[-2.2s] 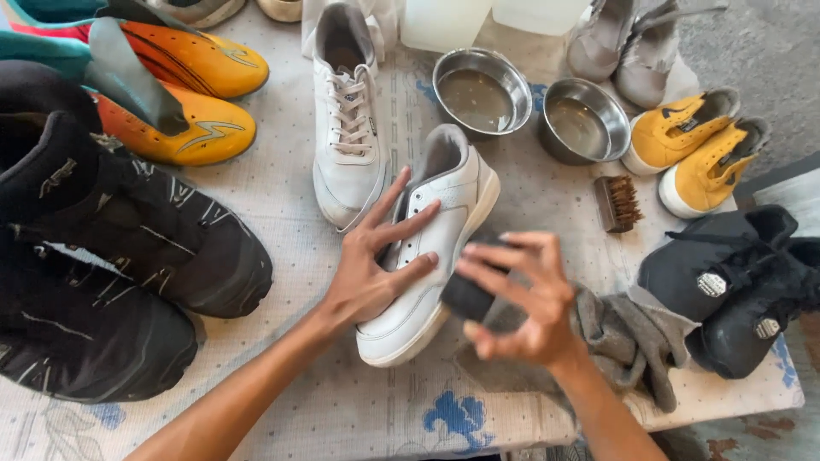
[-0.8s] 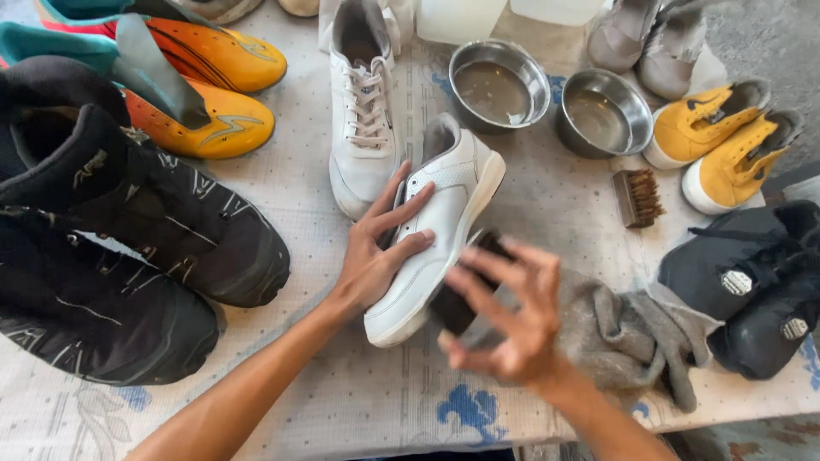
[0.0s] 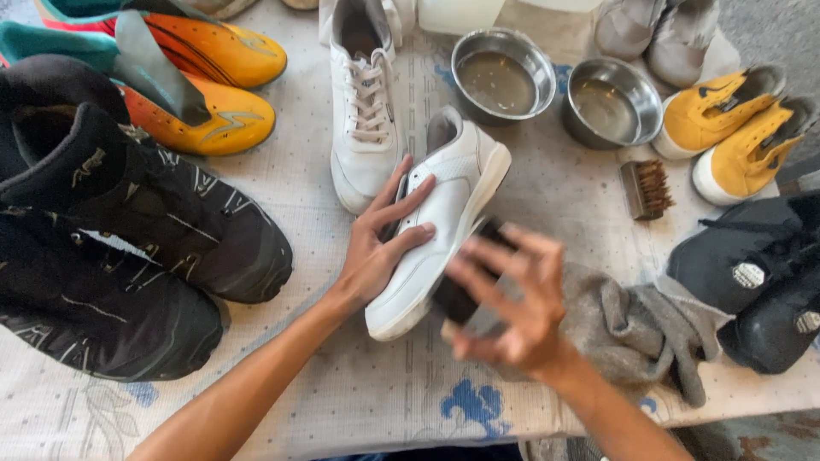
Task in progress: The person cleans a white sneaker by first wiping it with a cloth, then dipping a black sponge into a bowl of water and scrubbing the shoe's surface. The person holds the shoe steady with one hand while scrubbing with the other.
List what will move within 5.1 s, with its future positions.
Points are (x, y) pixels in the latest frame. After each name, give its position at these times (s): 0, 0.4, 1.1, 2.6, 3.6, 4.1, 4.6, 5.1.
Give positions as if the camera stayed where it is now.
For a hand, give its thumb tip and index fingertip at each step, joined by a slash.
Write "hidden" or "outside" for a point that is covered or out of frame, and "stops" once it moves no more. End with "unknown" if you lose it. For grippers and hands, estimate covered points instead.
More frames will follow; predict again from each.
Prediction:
black sponge-like scrubbing block: (473, 271) (486, 240) (459, 285) (459, 273) (485, 242) (459, 278) (485, 237) (486, 235)
right hand: (446, 335)/(457, 265) (455, 284)/(475, 225) (433, 350)/(444, 278) (429, 339)/(441, 262) (452, 285)/(473, 229) (436, 345)/(437, 278) (461, 280)/(469, 225) (464, 282)/(470, 224)

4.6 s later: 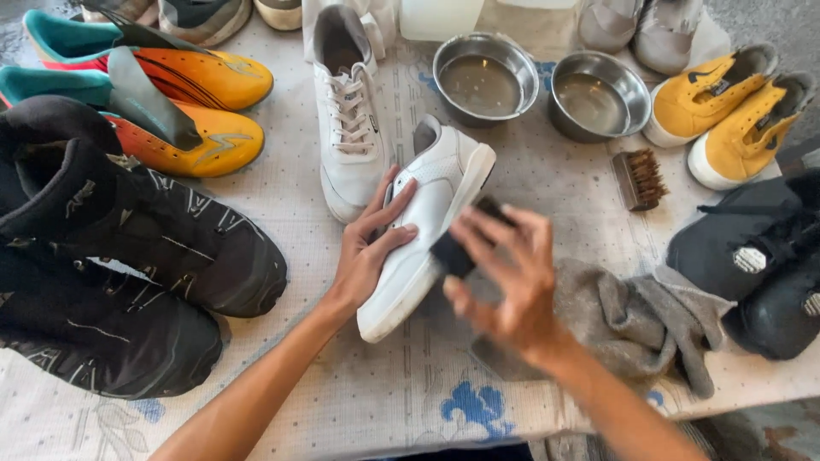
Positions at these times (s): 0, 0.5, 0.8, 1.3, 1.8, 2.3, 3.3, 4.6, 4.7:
black sponge-like scrubbing block: (470, 238) (472, 236) (470, 240) (451, 276) (475, 229) (473, 240) (477, 237) (440, 299) (466, 248)
right hand: (449, 282)/(453, 227) (451, 284)/(456, 226) (449, 291)/(453, 230) (429, 339)/(434, 272) (454, 266)/(467, 213) (449, 281)/(461, 226) (451, 287)/(458, 228) (428, 371)/(416, 303) (448, 312)/(448, 240)

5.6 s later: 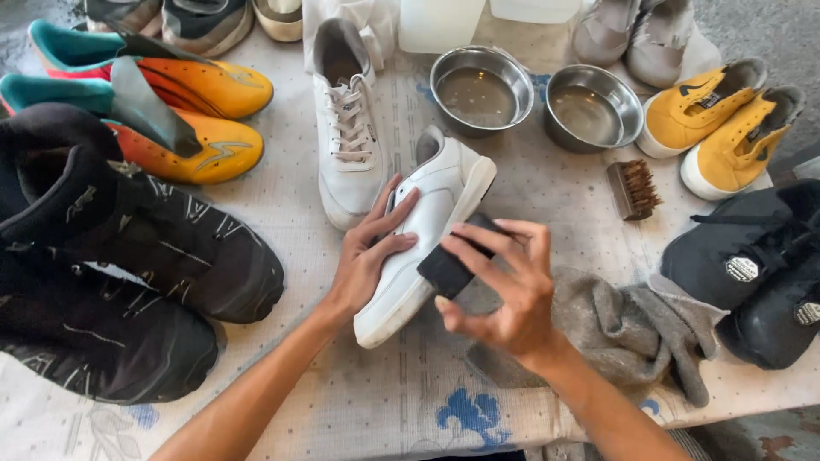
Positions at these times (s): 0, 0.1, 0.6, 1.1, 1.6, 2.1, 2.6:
black sponge-like scrubbing block: (459, 256) (453, 273) (454, 273) (452, 265) (448, 271) (444, 282) (465, 252)
right hand: (434, 305)/(448, 244) (422, 328)/(436, 259) (420, 329)/(436, 260) (425, 321)/(435, 253) (414, 325)/(428, 259) (416, 342)/(424, 270) (438, 300)/(448, 242)

